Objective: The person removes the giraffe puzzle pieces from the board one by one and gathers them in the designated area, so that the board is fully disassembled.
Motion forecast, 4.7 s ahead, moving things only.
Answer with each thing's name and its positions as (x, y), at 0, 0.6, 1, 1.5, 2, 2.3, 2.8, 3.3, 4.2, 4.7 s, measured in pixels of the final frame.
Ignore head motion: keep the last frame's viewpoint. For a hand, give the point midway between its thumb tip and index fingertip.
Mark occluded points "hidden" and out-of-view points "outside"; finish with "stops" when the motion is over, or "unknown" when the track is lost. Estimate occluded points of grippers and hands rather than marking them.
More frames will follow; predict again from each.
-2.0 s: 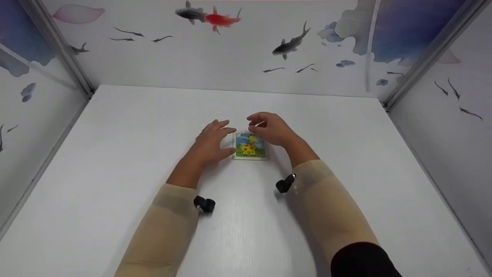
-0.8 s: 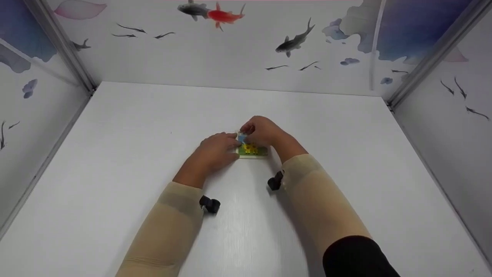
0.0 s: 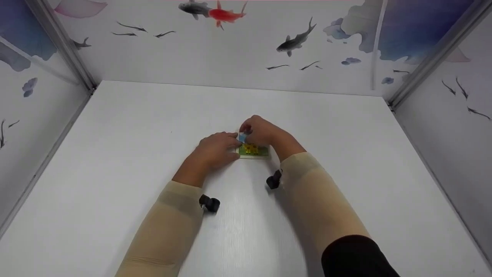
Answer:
blue sky and white cloud corner puzzle piece: (242, 137) (242, 135) (243, 134) (263, 125) (282, 129) stops
right hand: (246, 138) (246, 136) (248, 134) (268, 123) (290, 125) (292, 128) (292, 126) (276, 124) (252, 138) (251, 140)

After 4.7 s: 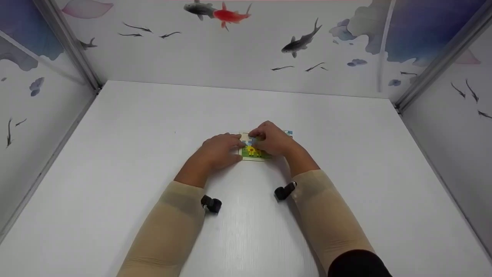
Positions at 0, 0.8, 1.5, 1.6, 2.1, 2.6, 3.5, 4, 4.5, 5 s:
giraffe head puzzle piece: (257, 138) (257, 138) (256, 138) (256, 138) (257, 136) (262, 129) (303, 135) stops
right hand: (254, 142) (254, 142) (255, 142) (255, 142) (261, 135) (270, 126) (311, 128) (307, 127) (274, 130) (266, 141)

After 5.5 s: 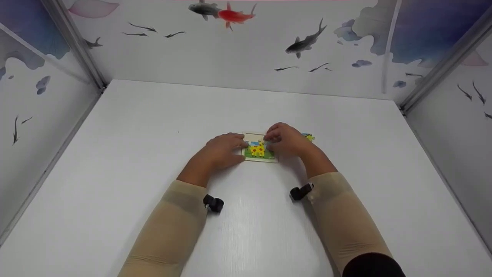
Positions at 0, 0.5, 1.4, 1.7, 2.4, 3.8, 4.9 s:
blue corner puzzle piece with red sun: (269, 138) (270, 137) (304, 126) (321, 129) (323, 138) stops
right hand: (269, 145) (270, 141) (308, 122) (326, 123) (329, 130) (255, 137) (254, 147)

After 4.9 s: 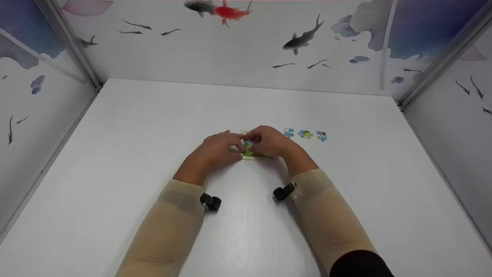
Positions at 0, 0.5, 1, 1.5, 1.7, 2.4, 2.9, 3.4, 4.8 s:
blue, green and yellow edge puzzle piece: (248, 145) (248, 145) (249, 144) (250, 144) (251, 143) (282, 138) (292, 145) (292, 147) hidden
right hand: (252, 144) (252, 145) (252, 146) (254, 140) (255, 139) (288, 130) (297, 137) (295, 137) (259, 147)

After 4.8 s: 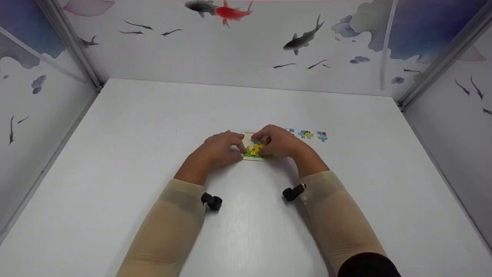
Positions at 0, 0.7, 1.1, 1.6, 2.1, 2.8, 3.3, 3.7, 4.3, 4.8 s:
yellow giraffe body puzzle piece: (258, 145) (259, 145) (258, 145) (260, 141) (290, 135) (307, 146) (307, 147) hidden hidden hidden
right hand: (259, 147) (259, 147) (259, 146) (261, 143) (290, 137) (307, 145) (308, 146) (297, 143) (269, 145) (269, 148)

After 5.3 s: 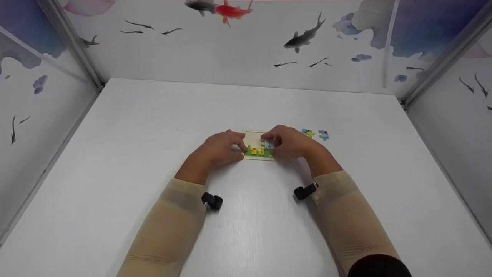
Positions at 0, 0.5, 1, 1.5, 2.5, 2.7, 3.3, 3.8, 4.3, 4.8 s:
light blue and green edge puzzle piece: (268, 145) (269, 144) (268, 142) (292, 131) (325, 147) stops
right hand: (270, 147) (271, 147) (273, 139) (298, 130) (330, 140) (330, 140) (316, 134) (280, 136) (256, 147) (255, 153)

